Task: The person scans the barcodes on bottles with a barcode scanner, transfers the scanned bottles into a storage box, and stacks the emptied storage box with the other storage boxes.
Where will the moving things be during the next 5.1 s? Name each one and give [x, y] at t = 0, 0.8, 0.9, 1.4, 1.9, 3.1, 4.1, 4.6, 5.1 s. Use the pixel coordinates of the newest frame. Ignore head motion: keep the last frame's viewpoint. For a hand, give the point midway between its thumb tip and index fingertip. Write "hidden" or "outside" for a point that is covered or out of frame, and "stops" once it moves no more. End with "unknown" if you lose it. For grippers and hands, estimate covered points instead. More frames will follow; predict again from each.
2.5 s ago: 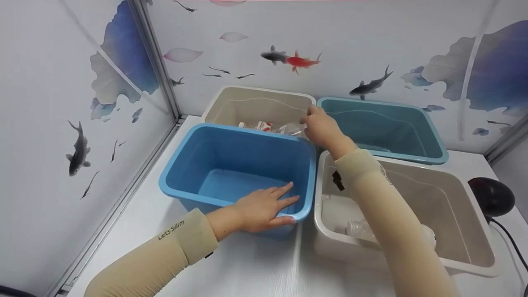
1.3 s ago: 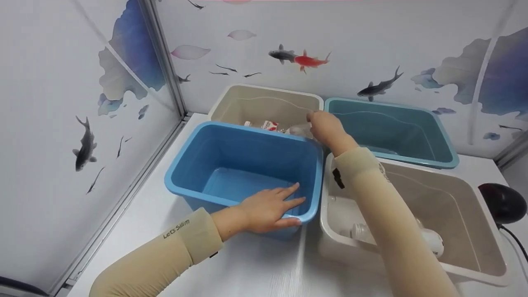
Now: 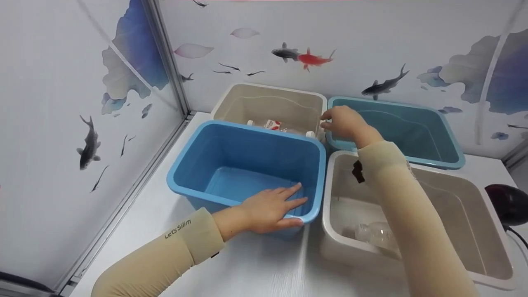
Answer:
clear bottle with white and orange label: [393, 238] [393, 238] [393, 238] [393, 238] [393, 238] hidden [396, 218] [400, 202] [399, 204]
right hand: [325, 125] [365, 144] [368, 148] [372, 166] [373, 188] unknown

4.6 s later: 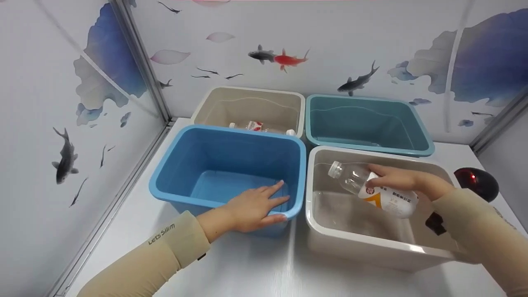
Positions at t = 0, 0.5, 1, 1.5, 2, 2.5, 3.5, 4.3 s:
clear bottle with white and orange label: [375, 190] [375, 192] [374, 189] [376, 188] [405, 161] [445, 145] [455, 157] [449, 154]
right hand: [367, 179] [367, 180] [367, 176] [373, 182] [402, 156] [442, 141] [454, 155] [448, 156]

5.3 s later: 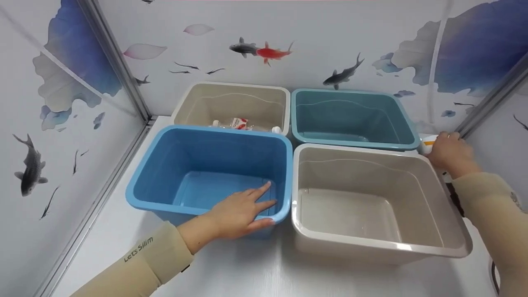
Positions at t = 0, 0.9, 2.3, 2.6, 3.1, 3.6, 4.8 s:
clear bottle with white and orange label: [432, 144] [442, 148] [418, 103] [403, 102] [383, 103] [365, 108] [348, 123]
right hand: [433, 150] [440, 149] [422, 107] [409, 106] [388, 106] [370, 110] [351, 125]

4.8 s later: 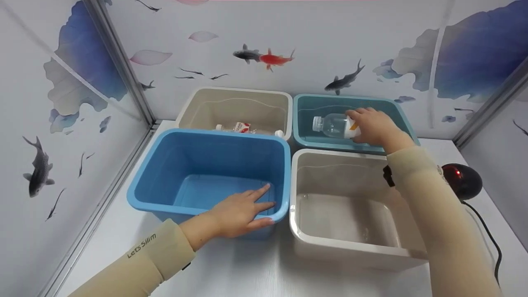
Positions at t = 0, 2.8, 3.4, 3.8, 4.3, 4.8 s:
clear bottle with white and orange label: [349, 127] hidden [342, 142] [347, 143] stops

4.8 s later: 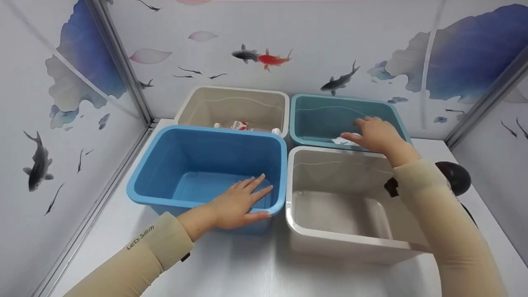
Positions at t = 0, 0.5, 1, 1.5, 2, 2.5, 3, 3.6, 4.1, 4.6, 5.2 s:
beige plastic storage box: [366, 203] [366, 203] [366, 203] [366, 203] [366, 203] [366, 203] [366, 203] [366, 203] [376, 208] [389, 201] [394, 200]
right hand: [349, 131] [352, 133] [365, 139] [383, 146] [405, 158] [421, 171] [422, 182] [422, 187] [433, 190] [454, 186] [454, 182]

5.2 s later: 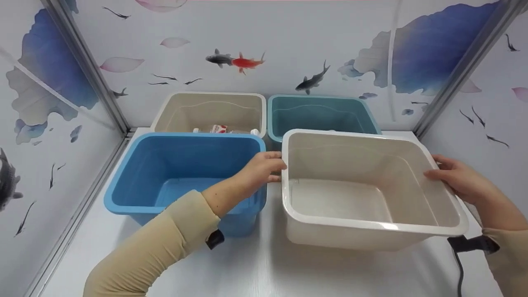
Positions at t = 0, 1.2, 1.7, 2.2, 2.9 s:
beige plastic storage box: [368, 188] [369, 162] [367, 149] [343, 133] hidden
left hand: [292, 160] [280, 125] [272, 109] [248, 93] unknown
right hand: [420, 168] [445, 135] unknown

